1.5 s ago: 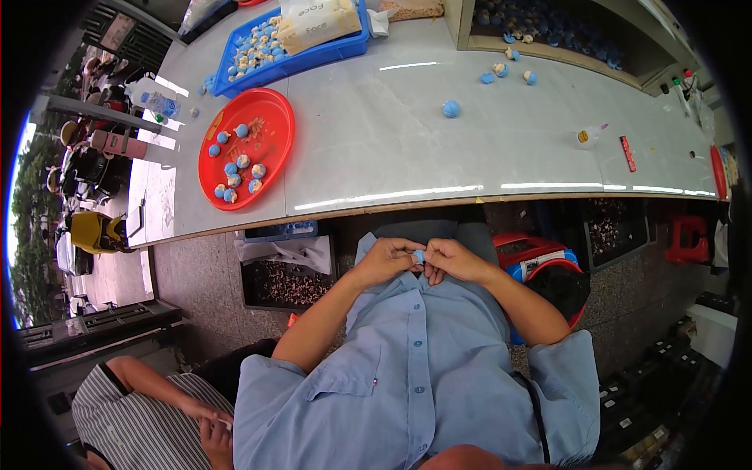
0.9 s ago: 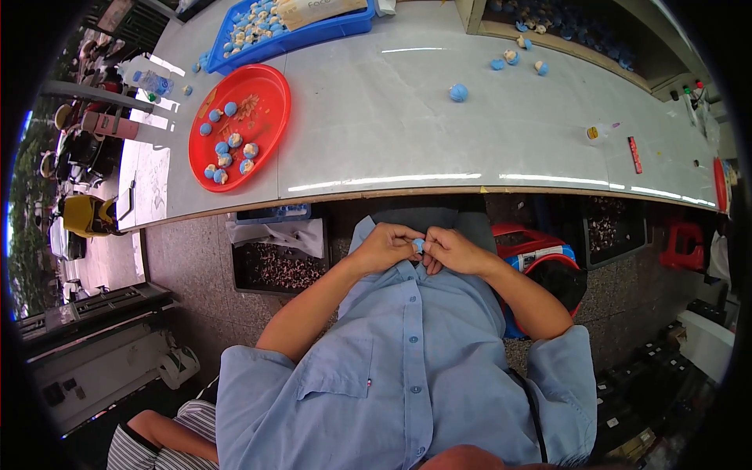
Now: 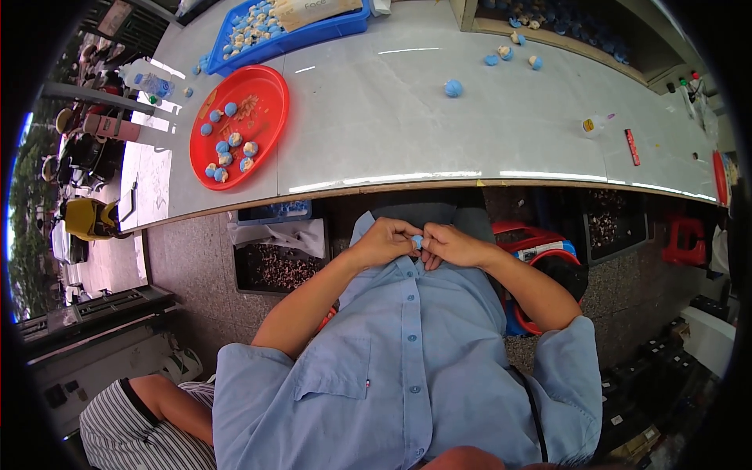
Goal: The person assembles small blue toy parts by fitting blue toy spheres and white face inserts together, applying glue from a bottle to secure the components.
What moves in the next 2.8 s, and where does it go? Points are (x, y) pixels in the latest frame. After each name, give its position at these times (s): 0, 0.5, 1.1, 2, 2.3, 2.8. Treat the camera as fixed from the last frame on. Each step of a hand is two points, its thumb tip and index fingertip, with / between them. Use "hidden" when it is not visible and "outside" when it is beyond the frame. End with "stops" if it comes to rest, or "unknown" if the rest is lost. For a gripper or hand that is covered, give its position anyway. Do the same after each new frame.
small blue toy sphere: (417, 242) (417, 243) (417, 238) (431, 251) (428, 251) (427, 255)
left hand: (417, 243)/(425, 236) (417, 241)/(424, 236) (415, 236)/(423, 230) (440, 267)/(429, 236) (438, 262)/(427, 239) (435, 259)/(423, 244)
right hand: (424, 239)/(427, 247) (424, 239)/(427, 246) (421, 233)/(423, 242) (445, 238)/(444, 243) (444, 238)/(441, 243) (434, 265)/(437, 245)

